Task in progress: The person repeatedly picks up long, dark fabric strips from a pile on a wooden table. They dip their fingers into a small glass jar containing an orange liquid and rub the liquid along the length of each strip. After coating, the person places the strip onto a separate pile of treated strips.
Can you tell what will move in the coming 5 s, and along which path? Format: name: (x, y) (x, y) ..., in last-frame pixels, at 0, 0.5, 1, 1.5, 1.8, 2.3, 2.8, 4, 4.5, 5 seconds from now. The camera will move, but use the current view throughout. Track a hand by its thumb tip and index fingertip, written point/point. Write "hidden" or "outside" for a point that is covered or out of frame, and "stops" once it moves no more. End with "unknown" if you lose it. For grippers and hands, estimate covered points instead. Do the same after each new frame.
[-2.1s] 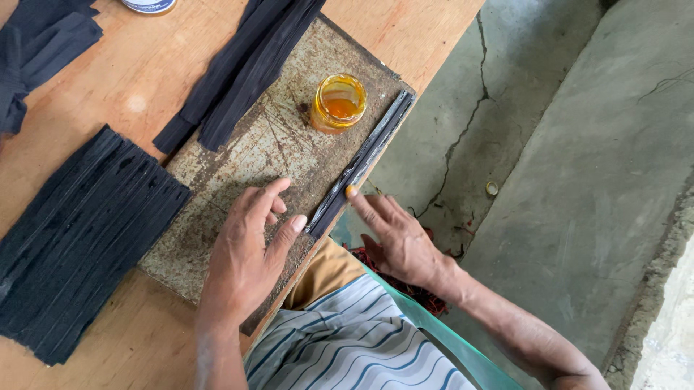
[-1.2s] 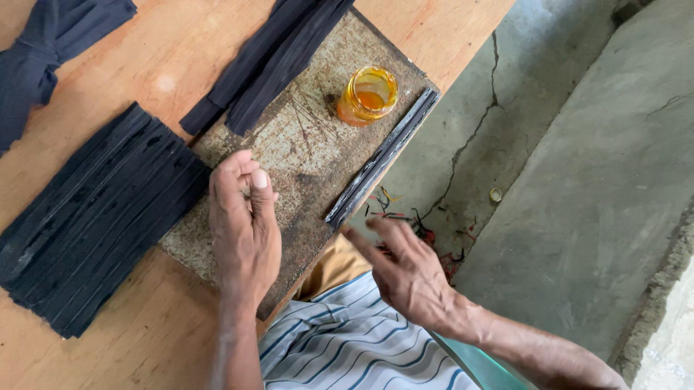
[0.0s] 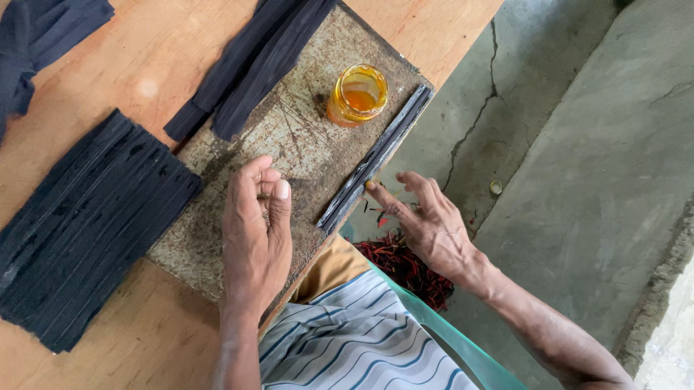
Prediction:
dark fabric strip: (374, 159) (374, 159) (374, 159) (374, 159) (373, 162) (404, 202) (292, 213) (32, 188) (34, 190) (21, 192)
left hand: (283, 181)/(272, 159) (286, 184)/(272, 160) (287, 184)/(275, 159) (284, 186)/(272, 159) (279, 185)/(270, 161) (319, 203)/(335, 153) (263, 278)/(252, 218) outside outside outside
right hand: (418, 207)/(380, 174) (414, 191)/(388, 153) (439, 162)/(416, 115) (445, 93)/(475, 35) (439, 88)/(457, 28) (505, 194)/(498, 88) (396, 135)/(391, 48) (149, 92)/(135, 48) (153, 102)/(135, 53) (171, 70)/(154, 51)

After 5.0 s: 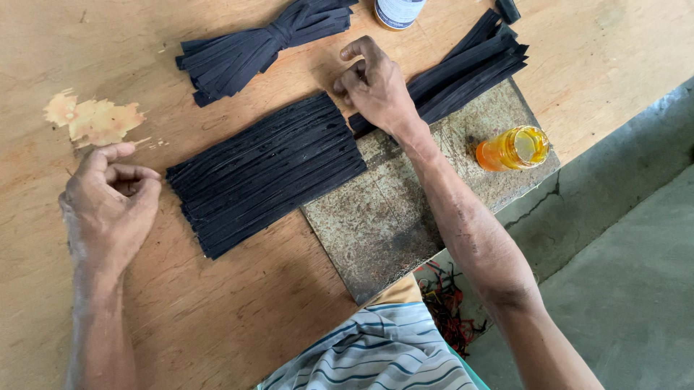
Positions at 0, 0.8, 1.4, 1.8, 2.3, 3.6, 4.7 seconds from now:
dark fabric strip: hidden hidden hidden hidden (474, 115) (529, 214) (536, 203)
bunch of dark fabric strips: (460, 87) (467, 88) (388, 176) (431, 116) (441, 123) (451, 118) (451, 118)
left hand: (146, 183)/(126, 149) (312, 170)/(303, 132) (398, 172)/(404, 157) (435, 130)/(434, 120) (412, 135)/(436, 86) (469, 244)/(464, 235) (468, 231)/(459, 206)
right hand: (355, 76)/(349, 59) (411, 145)/(402, 100) (380, 267)/(380, 250) (408, 225)/(410, 208) (483, 194)/(545, 153) (562, 178)/(602, 161) (565, 180)/(610, 143)

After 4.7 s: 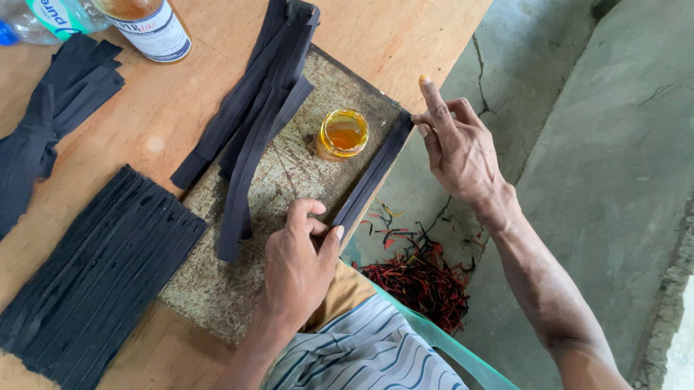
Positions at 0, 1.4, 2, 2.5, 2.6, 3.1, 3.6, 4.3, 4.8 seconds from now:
left hand: (340, 228)/(320, 207) (337, 235)/(319, 220) (334, 245)/(347, 207) (331, 254)/(348, 209) (331, 255)/(346, 207) (328, 256)/(345, 207) (323, 245)/(345, 205) stops
right hand: (421, 128)/(431, 76) (392, 154)/(401, 78) (400, 158)/(412, 66) (372, 170)/(337, 141) (376, 165)/(341, 142) (401, 156)/(369, 138) (417, 189)/(425, 116) (410, 192)/(414, 122) (408, 194)/(418, 120)

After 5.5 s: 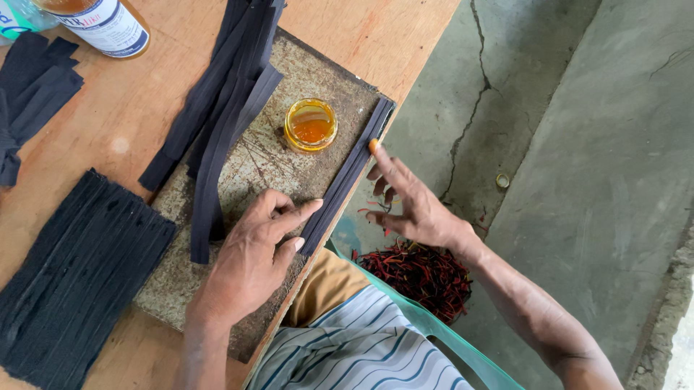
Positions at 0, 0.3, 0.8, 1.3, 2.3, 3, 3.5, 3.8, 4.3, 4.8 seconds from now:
right hand: (372, 217)/(375, 141) (365, 245)/(344, 194) (363, 269)/(329, 227) (362, 272)/(328, 236) (375, 183)/(356, 127) (372, 148)/(325, 134) (404, 175)/(402, 97) (400, 181)/(399, 106) (397, 183)/(391, 120) (392, 194)/(380, 137)

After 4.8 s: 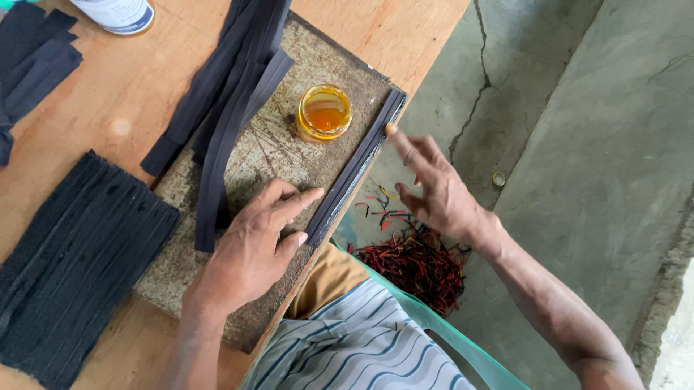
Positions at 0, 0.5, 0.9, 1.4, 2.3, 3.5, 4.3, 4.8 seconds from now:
left hand: (303, 239)/(318, 188) (299, 239)/(316, 188) (299, 225)/(317, 187) (266, 183)/(284, 175) (266, 185)/(285, 174) (307, 219)/(281, 176) (314, 221)/(288, 183) (315, 225)/(289, 184)
right hand: (398, 187)/(391, 127) (371, 255)/(342, 213) (363, 271)/(337, 231) (337, 240)/(275, 188) (327, 243)/(266, 209) (400, 96)/(426, 59) (422, 84)/(443, 51) (405, 100)/(432, 65)

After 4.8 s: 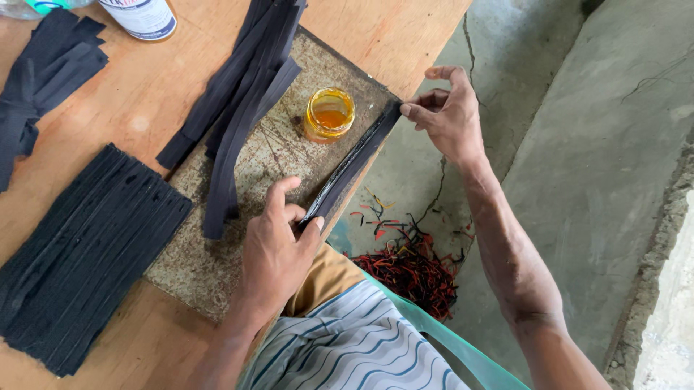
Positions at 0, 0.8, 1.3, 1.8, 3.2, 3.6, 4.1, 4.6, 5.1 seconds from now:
dark fabric strip: (351, 163) (350, 166) (351, 165) (349, 163) (350, 164) (350, 164) (332, 169) stops
left hand: (320, 219)/(295, 180) (320, 223)/(296, 183) (323, 224)/(293, 182) (321, 224)/(293, 183) (322, 224)/(295, 179) (320, 233)/(311, 178) (327, 176)/(308, 148) (310, 173)/(303, 158) (305, 167)/(306, 156)
right hand: (404, 105)/(430, 74) (410, 96)/(431, 66) (398, 118)/(414, 71) (381, 133)/(414, 70) (384, 143)/(417, 70) (410, 123)/(420, 71) (384, 155)/(366, 96) (352, 142)/(318, 119) (433, 123)/(455, 55)

